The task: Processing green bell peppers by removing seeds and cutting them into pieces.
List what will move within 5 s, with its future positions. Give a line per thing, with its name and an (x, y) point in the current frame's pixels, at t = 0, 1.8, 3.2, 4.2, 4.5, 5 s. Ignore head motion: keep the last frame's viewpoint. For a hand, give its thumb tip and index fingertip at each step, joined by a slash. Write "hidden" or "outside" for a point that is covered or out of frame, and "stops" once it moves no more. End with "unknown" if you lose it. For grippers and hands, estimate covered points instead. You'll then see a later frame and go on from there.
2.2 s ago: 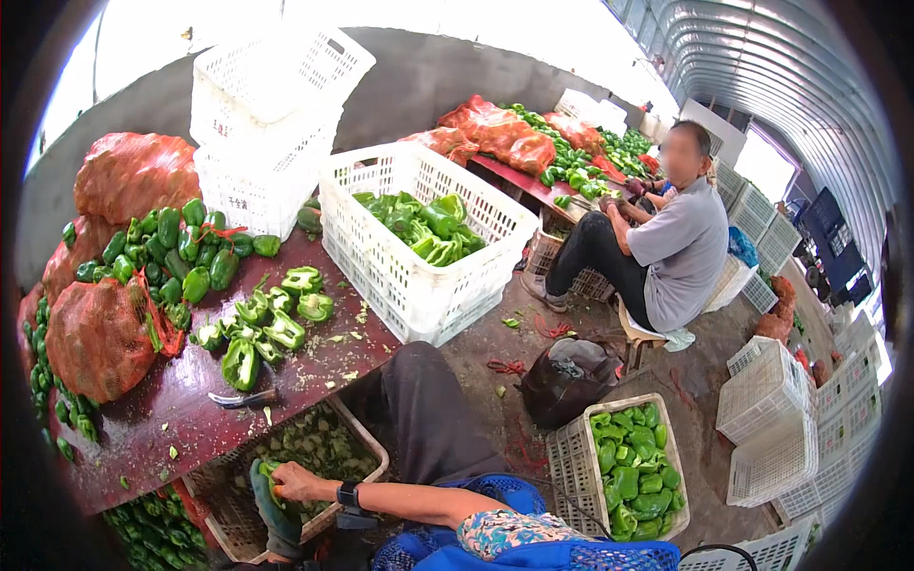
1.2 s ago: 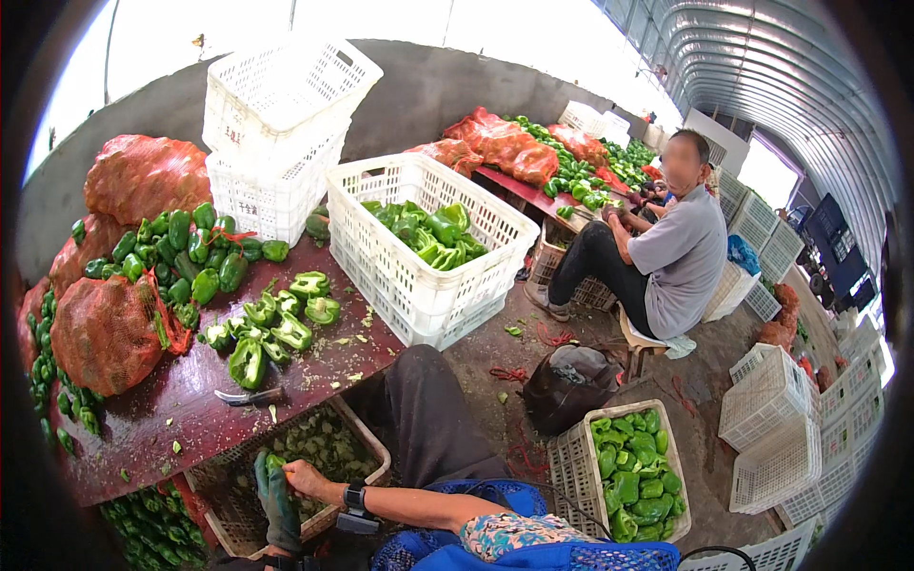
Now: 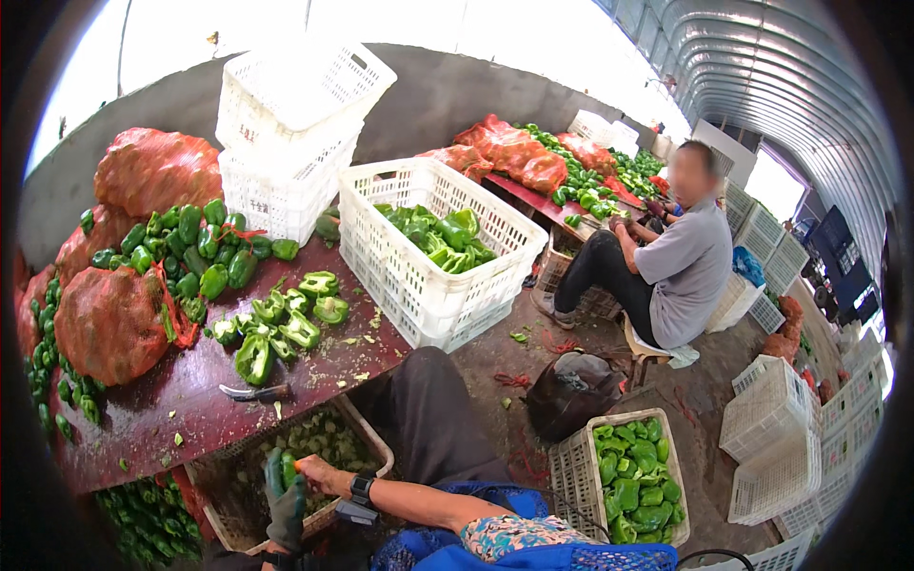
green bell pepper half: (288, 470) (243, 456) (261, 446) (265, 416) (279, 409) (423, 229)
left hand: (297, 470)/(280, 448) (238, 458)/(231, 438) (225, 459)/(229, 448) (268, 453)/(245, 429) (254, 456)/(235, 446) (259, 459)/(260, 463)
right hand: (289, 460)/(296, 472) (255, 481)/(240, 465) (278, 419)/(259, 427) (293, 388)/(289, 399) (304, 389)/(291, 394) (445, 226)/(437, 219)

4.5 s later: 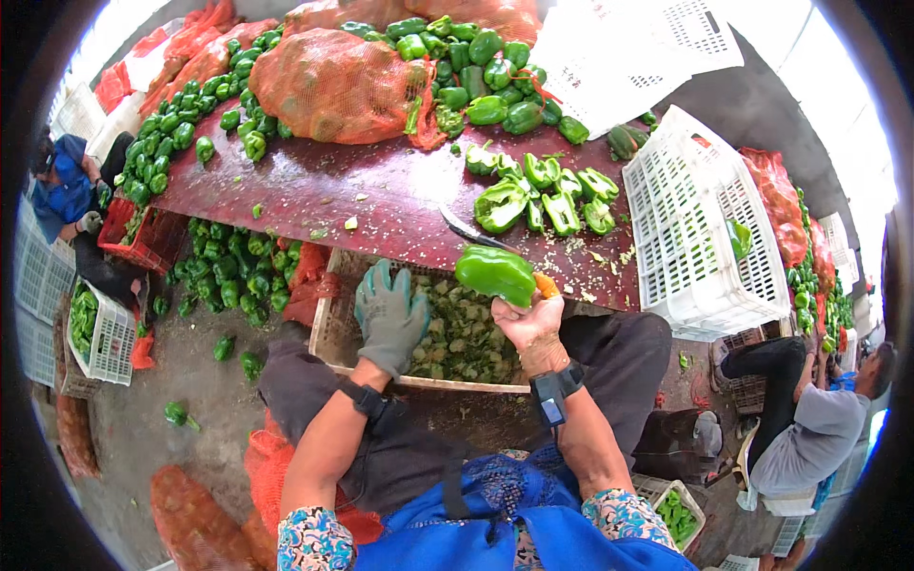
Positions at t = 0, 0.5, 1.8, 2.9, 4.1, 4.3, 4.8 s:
green bell pepper half: (496, 274) (734, 221) hidden hidden hidden hidden hidden
large green bell pepper half: (500, 207) (500, 207) (502, 177) (432, 248) (410, 299) stops
left hand: (423, 297)/(409, 275) (426, 304)/(421, 307) (431, 309)/(424, 290) (371, 266)/(375, 254) (404, 279)/(415, 254) (412, 282)/(417, 255) (395, 279)/(406, 251)
right hand: (536, 273)/(522, 270) (752, 235)/(750, 223) (501, 204)/(504, 187) (450, 242)/(447, 244) (411, 304)/(420, 297) (411, 301)/(413, 303) (410, 294)/(425, 286)

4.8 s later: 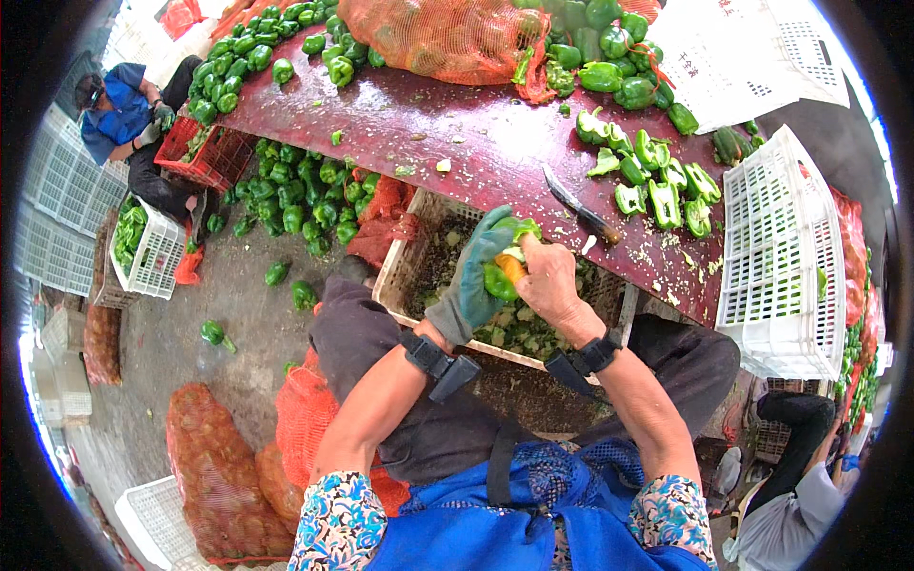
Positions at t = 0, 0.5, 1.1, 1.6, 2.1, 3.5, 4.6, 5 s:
large green bell pepper half: (508, 258) (509, 259) (511, 253) (504, 252) (506, 267) (515, 253) (484, 222) (489, 222)
left hand: (497, 236)/(511, 207) (495, 232)/(518, 209) (525, 244)/(510, 212) (481, 227)/(499, 203) (493, 250)/(510, 223) (534, 251)/(512, 213) (514, 240)/(474, 184) (515, 231)/(475, 181)
right hand: (505, 255)/(523, 249) (525, 266)/(535, 244) (516, 271)/(523, 258) (554, 267)/(565, 266) (517, 266)/(518, 257) (514, 276)/(525, 265) (564, 222)/(541, 209) (563, 220)/(534, 207)

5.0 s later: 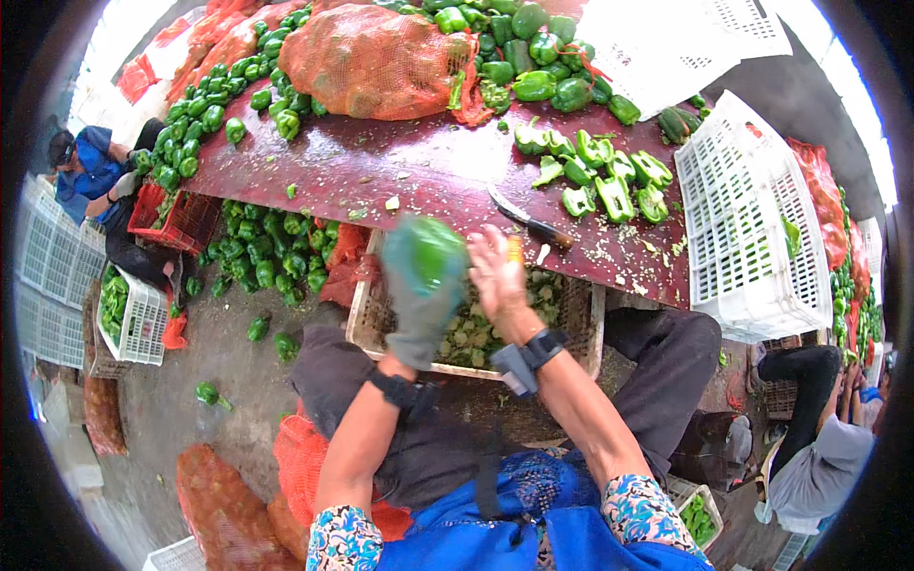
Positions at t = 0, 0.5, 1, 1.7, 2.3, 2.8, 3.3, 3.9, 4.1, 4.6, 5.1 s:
large green bell pepper half: (430, 254) (437, 273) (445, 262) (467, 261) (415, 265) (417, 253) (439, 271) (440, 279) (461, 263) (487, 251) (509, 249)
left hand: (455, 259)/(411, 218) (400, 247)/(428, 222) (454, 256)/(431, 226) (477, 265)/(435, 228) (425, 268)/(402, 224) (437, 255)/(408, 215) (417, 256)/(427, 228) (401, 256)/(424, 256) (407, 258)/(421, 253) (464, 274)/(454, 244) (448, 264)/(440, 253)
right hand: (509, 236)/(480, 229) (486, 253)/(484, 244) (460, 272)/(462, 254) (477, 248)/(469, 257) (495, 274)/(500, 269) (534, 221)/(504, 220) (479, 269)/(478, 251) (454, 315)/(444, 280) (504, 276)/(484, 253) (544, 256)/(527, 257) (563, 249)/(558, 262)

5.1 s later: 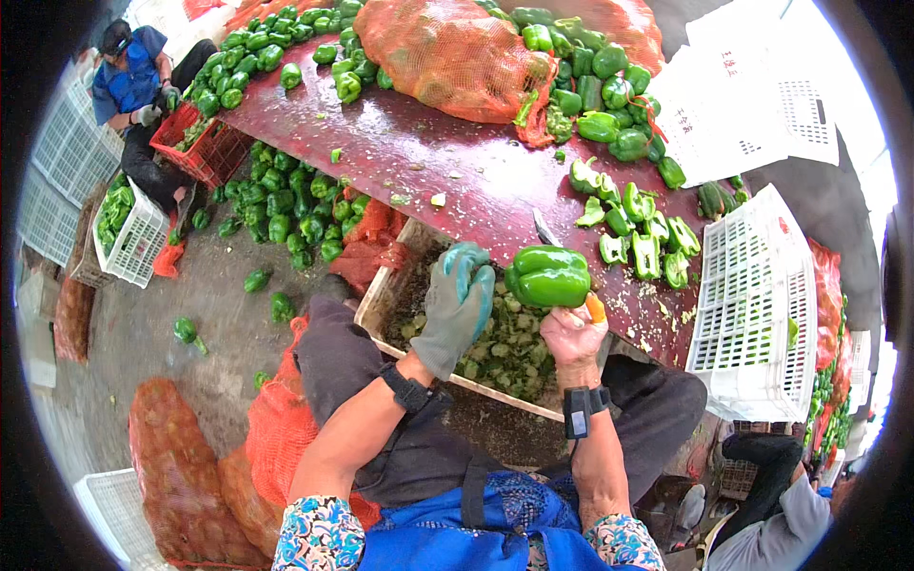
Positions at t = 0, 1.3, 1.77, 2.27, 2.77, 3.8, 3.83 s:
large green bell pepper half: (548, 277) (547, 274) (600, 275) (802, 313) hidden hidden hidden
narrow green bell pepper half: (646, 257) (646, 257) (646, 257) (646, 257) (639, 256) (506, 314) (504, 314)
left hand: (490, 276)/(483, 262) (532, 327)/(545, 282) (482, 293)/(476, 294) (493, 304)/(487, 297) (493, 313)/(483, 310) (502, 281)/(534, 278) (501, 281)/(533, 277)
right hand: (598, 292)/(591, 303) (589, 283)/(565, 274) (640, 283)/(632, 306) (814, 329)/(824, 324) (645, 273)/(653, 274) (528, 307)/(533, 293) (526, 309)/(531, 298)

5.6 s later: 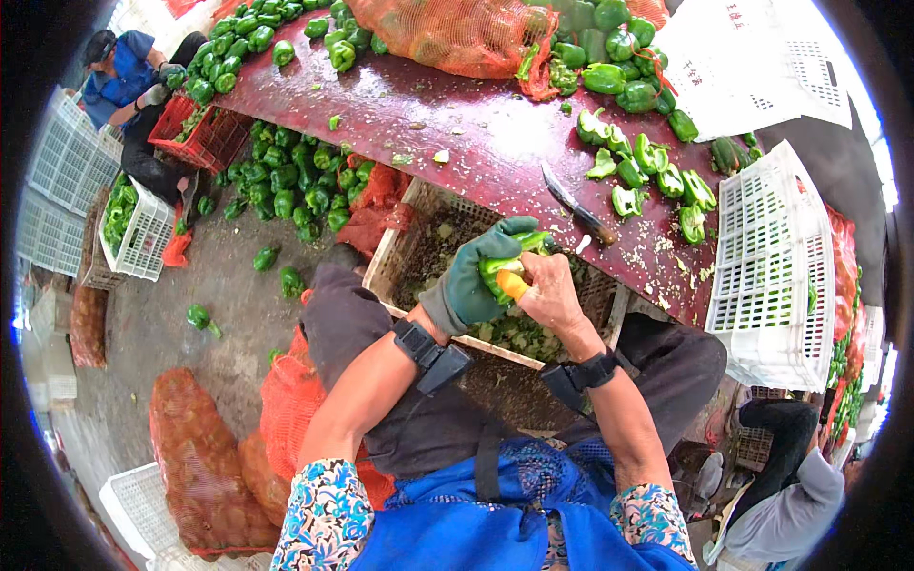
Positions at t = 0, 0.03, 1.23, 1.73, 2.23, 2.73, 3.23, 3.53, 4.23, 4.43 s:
narrow green bell pepper half: (508, 266) (507, 265) (496, 266) (486, 259) (483, 235) (484, 240) (484, 254) (488, 259) stops
left hand: (512, 247)/(536, 228) (510, 246)/(534, 227) (514, 271)/(508, 233) (477, 231)/(487, 215) (496, 223)/(499, 192) (468, 211)/(494, 197) (488, 231)/(506, 210) (482, 225)/(508, 209) (510, 265)/(509, 218) (512, 274)/(509, 226)
right hand: (502, 286)/(518, 283) (503, 284)/(517, 280) (501, 278)/(505, 270) (514, 249)/(521, 251) (583, 228)/(555, 220) (522, 229)/(524, 210) (498, 240)/(508, 234) (512, 231)/(517, 226) (507, 263)/(508, 253) (505, 265)/(506, 255)

